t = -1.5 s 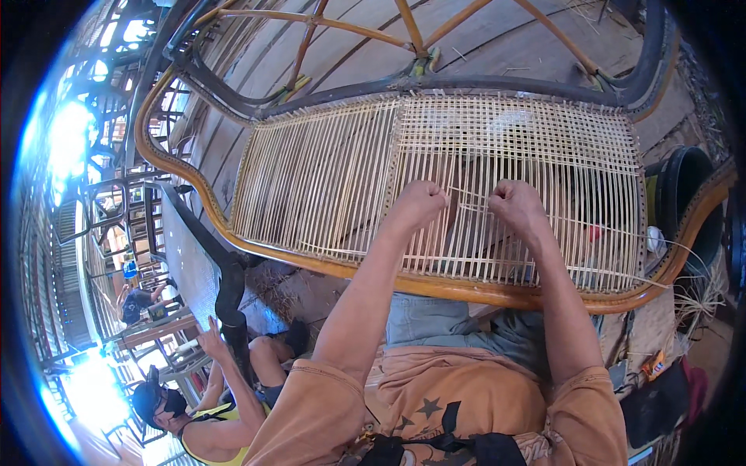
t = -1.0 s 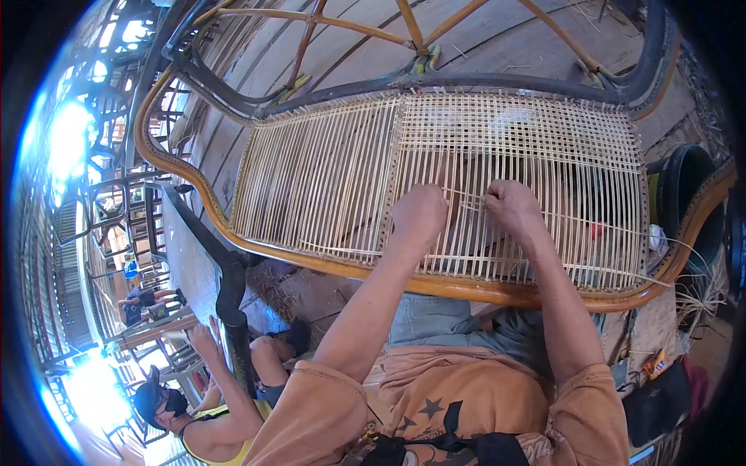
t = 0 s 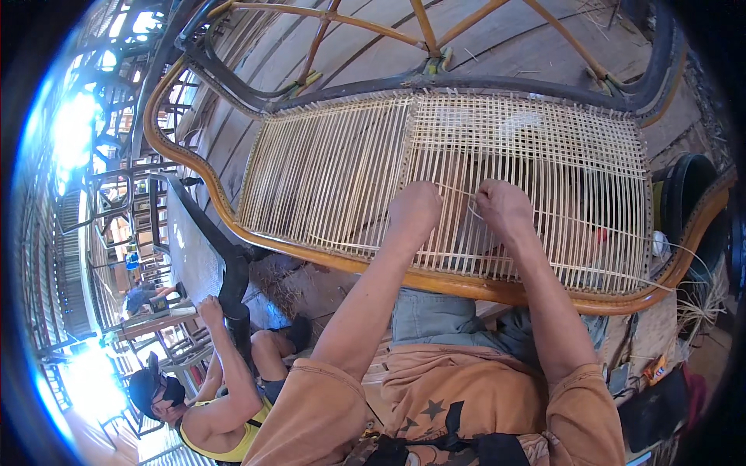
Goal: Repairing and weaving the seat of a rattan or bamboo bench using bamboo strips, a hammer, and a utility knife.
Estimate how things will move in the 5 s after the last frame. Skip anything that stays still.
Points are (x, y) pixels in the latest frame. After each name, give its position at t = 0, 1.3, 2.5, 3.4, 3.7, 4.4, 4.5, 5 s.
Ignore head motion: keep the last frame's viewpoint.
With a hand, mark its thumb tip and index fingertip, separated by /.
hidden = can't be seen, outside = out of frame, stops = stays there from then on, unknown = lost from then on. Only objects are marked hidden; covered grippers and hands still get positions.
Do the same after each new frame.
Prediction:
long thin bamboo weaving strip: (545, 213) (541, 213) (536, 210) (536, 209) (535, 209) (532, 209) (531, 208) (540, 212)
left hand: (434, 193)/(427, 196) (418, 189)/(410, 193) (407, 192)/(403, 194) (395, 189)/(391, 201) (401, 192)/(394, 186) (388, 188)/(388, 173) (389, 183)/(388, 176) (392, 175)/(387, 173)
right hand: (478, 195)/(484, 199) (480, 196)/(483, 202) (468, 190)/(475, 199) (473, 193)/(473, 198) (466, 190)/(471, 197) (471, 192)/(475, 200) (466, 194)/(467, 201) (470, 193)/(466, 189)

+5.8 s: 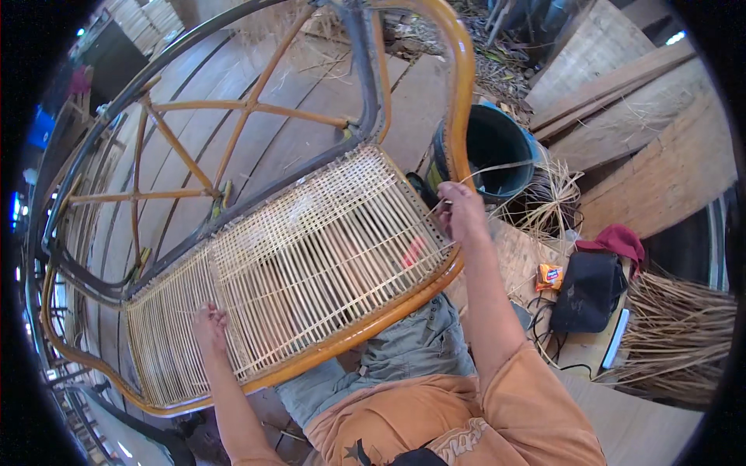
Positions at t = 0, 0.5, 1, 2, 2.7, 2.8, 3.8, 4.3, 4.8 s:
long thin bamboo weaving strip: (340, 257) (324, 265) (320, 280) (321, 271) (293, 279) (292, 278) (291, 277) (286, 279) (274, 287)
left hand: (202, 305)/(208, 303) (205, 308)/(208, 304) (206, 307)/(210, 304) (216, 309)/(216, 306) (136, 352)/(136, 356) (141, 350)/(142, 355) (146, 346)/(139, 343) (224, 314)/(217, 321) (131, 368)/(128, 372)
right hand: (444, 186)/(441, 186) (644, 83)/(633, 79) unknown

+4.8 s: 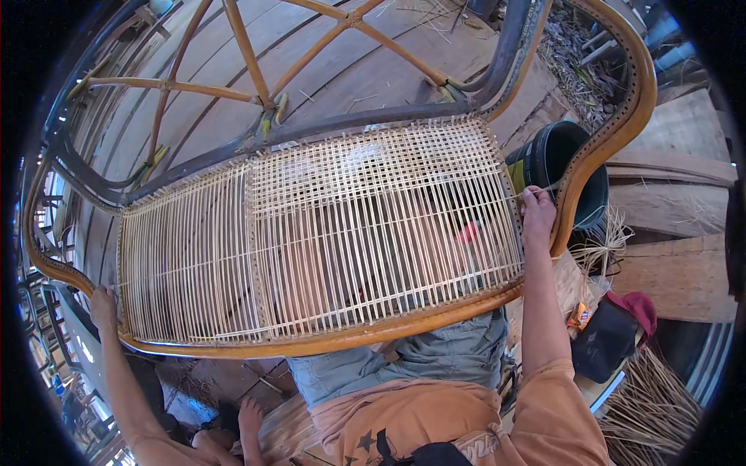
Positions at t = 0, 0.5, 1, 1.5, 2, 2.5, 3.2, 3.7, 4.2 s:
long thin bamboo weaving strip: (321, 238) (348, 232) (328, 233) (347, 222) (324, 221) (275, 237) (349, 219) stops
left hand: (115, 286)/(111, 290) (241, 262)/(235, 248) (251, 242)/(247, 249) (187, 247)/(186, 244) (172, 236)/(172, 248) (143, 280)/(141, 275) (401, 240)/(395, 233) (467, 288)/(466, 282) (482, 301)/(482, 292)
right hand: (525, 189)/(524, 187) (533, 189)/(533, 185) (536, 181)/(535, 179) (513, 175)/(511, 171) (515, 182)/(513, 182) (536, 179)/(537, 176) (572, 304)/(570, 300) (578, 211)/(577, 204) (540, 233)/(541, 229)

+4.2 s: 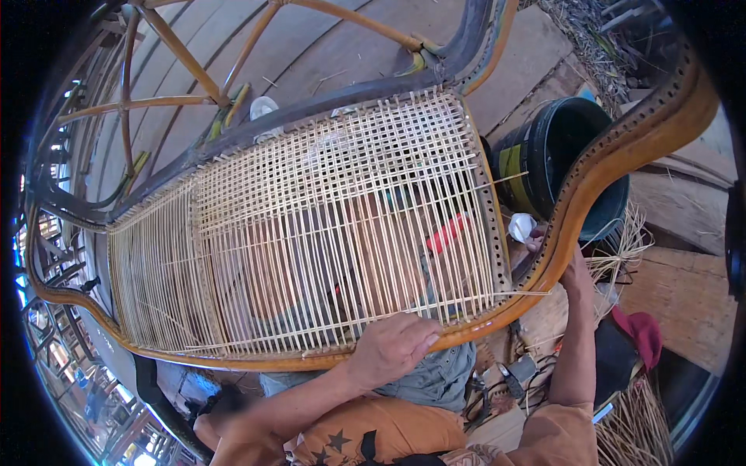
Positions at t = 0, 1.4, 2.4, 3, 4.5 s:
small white-tipped glue stick: hidden hidden (541, 187) (530, 187) (523, 186)
left hand: (435, 338)/(437, 328) (508, 187)/(508, 177) (504, 182)/(500, 182) (502, 183)/(503, 186) (505, 184)/(505, 189)
right hand: (536, 243)/(538, 236) (570, 237)/(556, 230) (562, 202)/(556, 197) (550, 199)/(543, 199) (534, 196)/(527, 205)

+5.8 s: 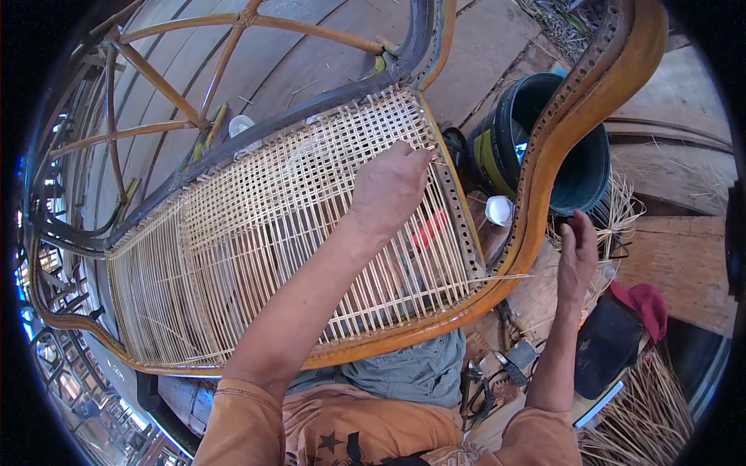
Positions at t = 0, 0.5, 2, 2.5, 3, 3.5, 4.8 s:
long thin bamboo weaving strip: (262, 245) (261, 249) (241, 257) (247, 254) (246, 252) (249, 250) (229, 252)
left hand: (423, 168)/(425, 160) (417, 171)/(419, 167) (189, 280)/(184, 282) (180, 248)/(180, 264) (168, 252)/(170, 265) (167, 255)/(169, 267) (385, 242)/(371, 217)
right hand: (565, 227)/(572, 211) (583, 248)/(589, 232) (449, 174)/(456, 150) (453, 164)/(463, 153) (452, 162)/(458, 156) (454, 161)/(462, 157) (509, 325)/(513, 288)

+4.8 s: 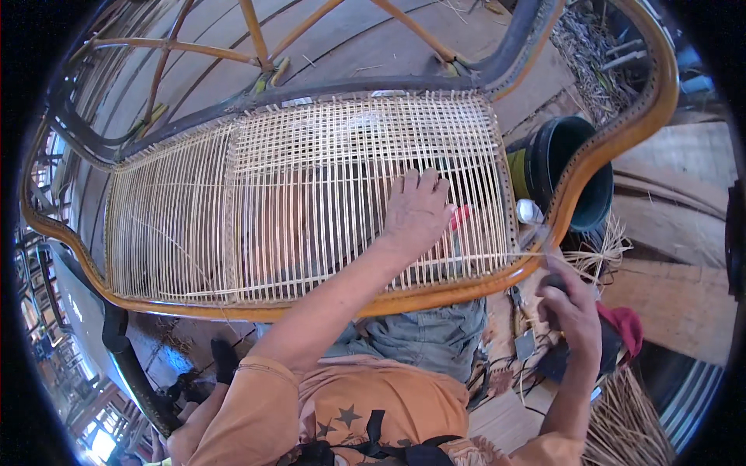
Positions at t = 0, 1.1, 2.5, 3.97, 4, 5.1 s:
long thin bamboo weaving strip: (286, 184) (304, 193) (304, 190) (295, 190) (295, 190) (266, 181)
dark-handled utility knife: (552, 277) (499, 168) (503, 148) (461, 217) (450, 226) (355, 214)
left hand: (445, 210)/(438, 186) (457, 202)/(438, 171) (453, 207)/(437, 175) (290, 205)/(286, 183) (263, 198)/(260, 179) (228, 188)/(226, 194)
right hand: (545, 287)/(544, 264) (507, 164)/(510, 164) (514, 150)/(517, 152) (474, 216)/(476, 205) (466, 219)/(468, 209) (366, 185)/(374, 188)

